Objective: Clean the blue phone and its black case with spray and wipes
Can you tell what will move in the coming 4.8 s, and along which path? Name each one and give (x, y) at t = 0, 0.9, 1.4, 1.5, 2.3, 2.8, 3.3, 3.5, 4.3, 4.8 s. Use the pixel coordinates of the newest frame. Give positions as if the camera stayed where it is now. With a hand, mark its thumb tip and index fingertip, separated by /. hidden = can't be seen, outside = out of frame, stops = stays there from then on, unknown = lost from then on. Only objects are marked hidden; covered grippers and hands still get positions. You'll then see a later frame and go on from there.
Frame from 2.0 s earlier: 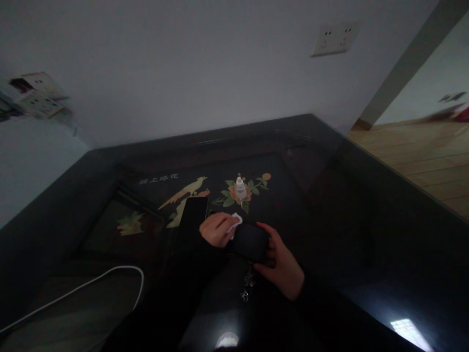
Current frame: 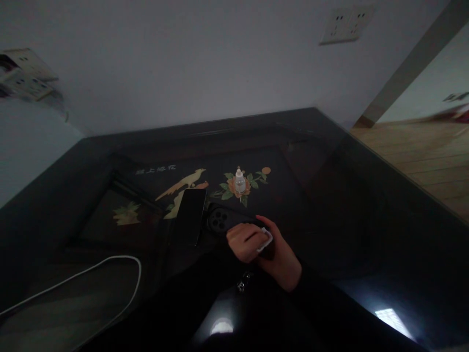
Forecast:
white wipe: (265, 240) (220, 219) (249, 225) (228, 214) (211, 209) (207, 214) (197, 215) (195, 209) (202, 222) (205, 215)
left hand: (263, 239)/(266, 237) (224, 219)/(226, 216) (250, 227)/(252, 224) (230, 217)/(233, 214) (210, 210)/(213, 209) (209, 213)/(212, 210) (201, 212)/(201, 210) (199, 207)/(197, 205) (206, 217)/(207, 214) (206, 218)/(209, 215)

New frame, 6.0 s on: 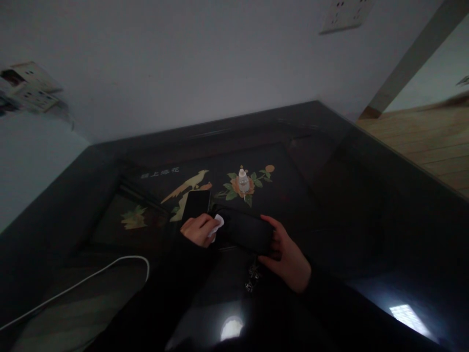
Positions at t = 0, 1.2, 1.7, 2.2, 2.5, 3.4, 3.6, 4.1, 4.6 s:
white wipe: (216, 224) (218, 217) (220, 214) (222, 212) (229, 227) (220, 228) (225, 216) stops
left hand: (215, 225)/(221, 221) (217, 220)/(222, 216) (217, 219)/(222, 215) (219, 217)/(224, 213) (224, 228)/(231, 224) (220, 224)/(223, 223) (223, 218)/(227, 215) stops

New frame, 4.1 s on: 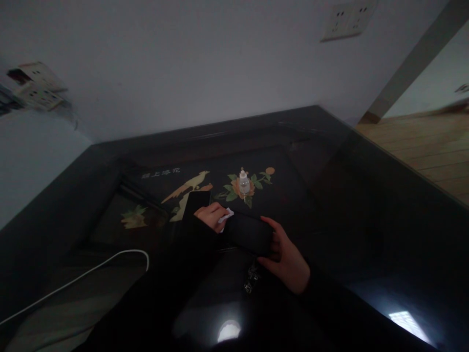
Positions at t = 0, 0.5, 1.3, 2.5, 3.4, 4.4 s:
white wipe: (226, 216) (223, 216) (215, 218) (228, 233) (218, 225) (211, 222)
left hand: (225, 218)/(229, 216) (223, 219)/(225, 216) (222, 218)/(220, 217) (228, 230)/(233, 228) (218, 224)/(220, 223) (218, 220)/(216, 222)
right hand: (261, 260)/(262, 219) (261, 260)/(262, 219) (261, 260)/(262, 219) (261, 261)/(262, 220) (261, 261)/(262, 219) (287, 228)/(273, 229)

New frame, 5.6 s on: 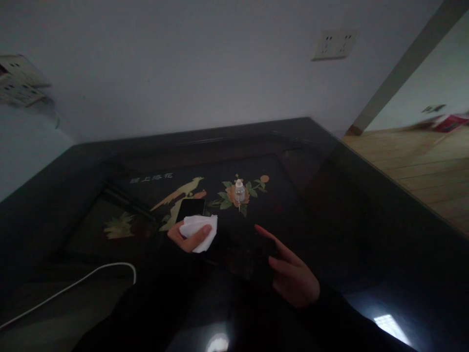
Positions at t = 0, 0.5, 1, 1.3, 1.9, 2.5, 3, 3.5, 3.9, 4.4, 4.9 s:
white wipe: (200, 232) (204, 241) (215, 263) (252, 269) (230, 242) (233, 244) (233, 243) (233, 243) (236, 255) (224, 244) (239, 261)
left hand: (211, 225)/(207, 225) (213, 236)/(214, 233) (226, 256)/(230, 253) (248, 270)/(255, 263) (232, 249)/(240, 243) (235, 250)/(243, 244) (234, 249)/(243, 243) (233, 247)/(242, 241) (239, 264)/(247, 254) (226, 250)/(236, 242) (247, 273)/(253, 260)
right hand: (269, 257)/(260, 229) (271, 251)/(259, 248) (275, 256)/(254, 240) (274, 255)/(262, 253) (273, 255)/(257, 249) (272, 254)/(255, 246) (273, 254)/(256, 246) (273, 254)/(255, 247) (275, 252)/(257, 243) (275, 250)/(252, 244) (276, 250)/(257, 244)

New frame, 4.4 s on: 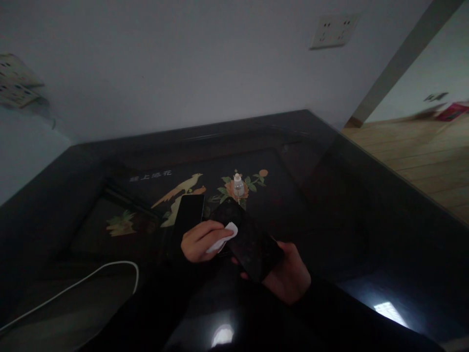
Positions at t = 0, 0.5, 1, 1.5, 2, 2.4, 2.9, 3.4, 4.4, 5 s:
white wipe: (224, 237) (238, 252) (212, 225) (207, 224) (207, 210) (219, 204) (214, 209) (216, 207) (249, 230) (270, 245)
left hand: (226, 242)/(235, 234) (246, 263)/(252, 251) (211, 225)/(218, 219) (207, 223)/(211, 218) (210, 211)/(212, 206) (218, 208)/(224, 202) (215, 211)/(221, 204) (219, 210)/(226, 204) (252, 236)/(257, 232) (272, 239)/(272, 238)

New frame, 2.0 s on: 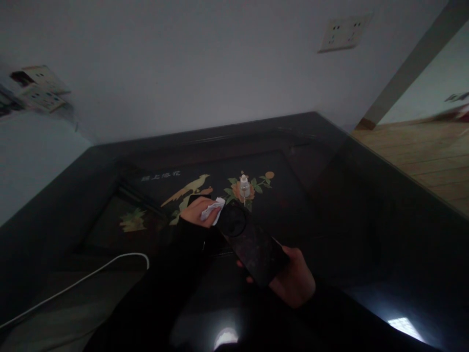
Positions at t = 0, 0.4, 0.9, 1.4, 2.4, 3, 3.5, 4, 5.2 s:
white wipe: (214, 209) (225, 204) (221, 209) (222, 206) (254, 229) (275, 245) (294, 279) (273, 245) (291, 263)
left hand: (217, 211)/(218, 206) (225, 208)/(230, 203) (222, 211)/(227, 204) (225, 210)/(232, 204) (257, 235)/(263, 232) (277, 239)/(278, 238) (292, 255)/(290, 261) (274, 239)/(275, 239) (289, 254)/(291, 256)

